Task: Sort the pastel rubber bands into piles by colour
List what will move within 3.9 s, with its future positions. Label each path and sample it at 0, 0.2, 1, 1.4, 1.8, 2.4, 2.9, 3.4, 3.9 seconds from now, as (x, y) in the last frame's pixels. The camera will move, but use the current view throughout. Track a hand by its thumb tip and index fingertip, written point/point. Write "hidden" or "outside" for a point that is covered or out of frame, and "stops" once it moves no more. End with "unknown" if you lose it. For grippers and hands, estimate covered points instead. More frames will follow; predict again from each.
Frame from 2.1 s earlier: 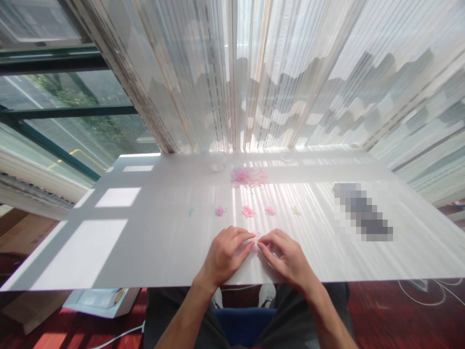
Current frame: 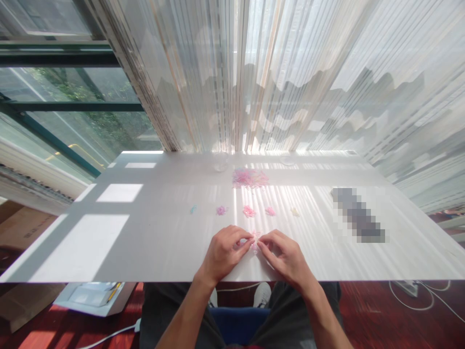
yellow rubber band: hidden hidden hidden hidden (259, 236) (303, 210) (298, 212) (300, 213) hidden
light blue rubber band: hidden hidden hidden hidden (254, 236) (253, 236) (253, 236) (233, 228) (194, 207)
right hand: (261, 243)/(259, 247) (261, 243)/(259, 247) (261, 244)/(257, 243) (262, 243)/(257, 243) (263, 241)/(260, 243) (303, 211)/(302, 212) (300, 213)/(299, 213) (303, 212)/(301, 214) (305, 213)/(301, 215)

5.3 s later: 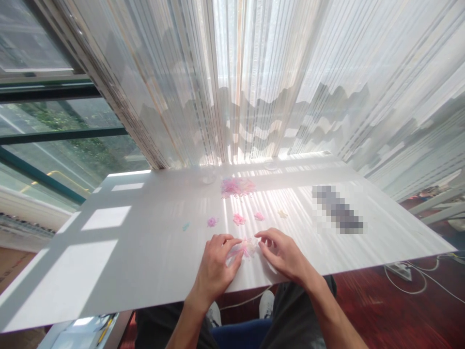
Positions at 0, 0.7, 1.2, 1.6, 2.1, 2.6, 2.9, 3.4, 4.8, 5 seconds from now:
left hand: (240, 253)/(243, 244) (240, 251)/(242, 245) (239, 253)/(242, 247) (239, 255)/(241, 249) (239, 257)/(242, 251) (240, 258)/(243, 251) (240, 258)/(243, 250) (240, 258)/(244, 258) stops
right hand: (262, 243)/(256, 241) (259, 251)/(259, 254) (258, 251)/(257, 255) (260, 252)/(258, 252) (255, 261)/(255, 261) (256, 258)/(256, 260) (249, 256)/(250, 257) stops

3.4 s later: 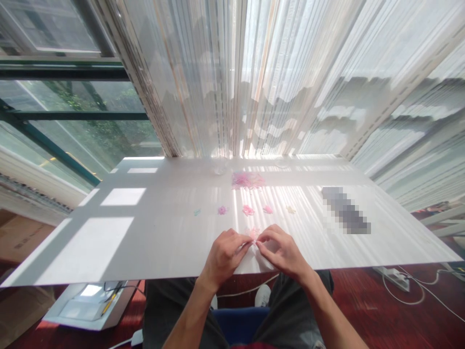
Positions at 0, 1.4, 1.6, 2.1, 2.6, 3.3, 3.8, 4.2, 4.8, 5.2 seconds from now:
light blue rubber band: hidden hidden hidden hidden hidden (253, 243) (200, 215) (196, 212) (198, 211) hidden
left hand: (249, 243)/(253, 243) (250, 244)/(254, 243) (251, 244)/(252, 244) (251, 244)/(253, 240) (251, 245)/(254, 239) (251, 244)/(253, 244) (199, 219)/(200, 218) (194, 211)/(195, 213) (199, 213)/(200, 206) (198, 212)/(201, 210)

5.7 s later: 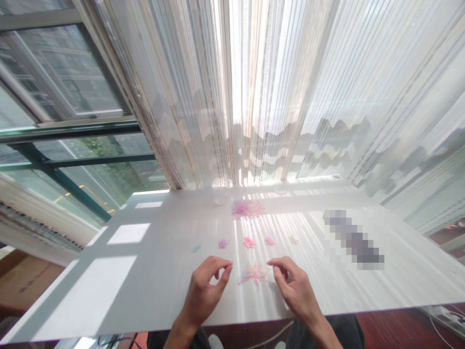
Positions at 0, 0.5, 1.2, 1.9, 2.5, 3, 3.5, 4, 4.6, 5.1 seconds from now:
yellow rubber band: hidden hidden hidden hidden hidden hidden hidden (253, 279) (271, 262) (295, 238)
left hand: (228, 267)/(231, 266) (246, 277)/(249, 272) (248, 279)/(250, 276) (248, 277)/(251, 279) (249, 278)/(251, 280) stops
right hand: (275, 266)/(268, 267) (272, 282)/(270, 284) (267, 278)/(265, 281) (258, 279)/(256, 278) (259, 278)/(257, 282) (259, 278)/(255, 278) (257, 281)/(253, 281) (257, 281)/(254, 281) (274, 262)/(274, 265) (297, 238)/(297, 240)

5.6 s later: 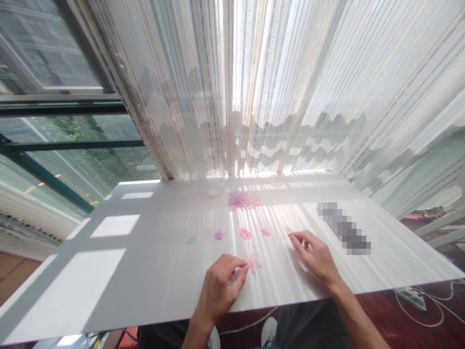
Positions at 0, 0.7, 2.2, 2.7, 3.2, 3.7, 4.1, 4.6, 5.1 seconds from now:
right hand: (289, 237)/(287, 240) (268, 256)/(267, 261) (269, 256)/(260, 254) (257, 269)/(251, 267) stops

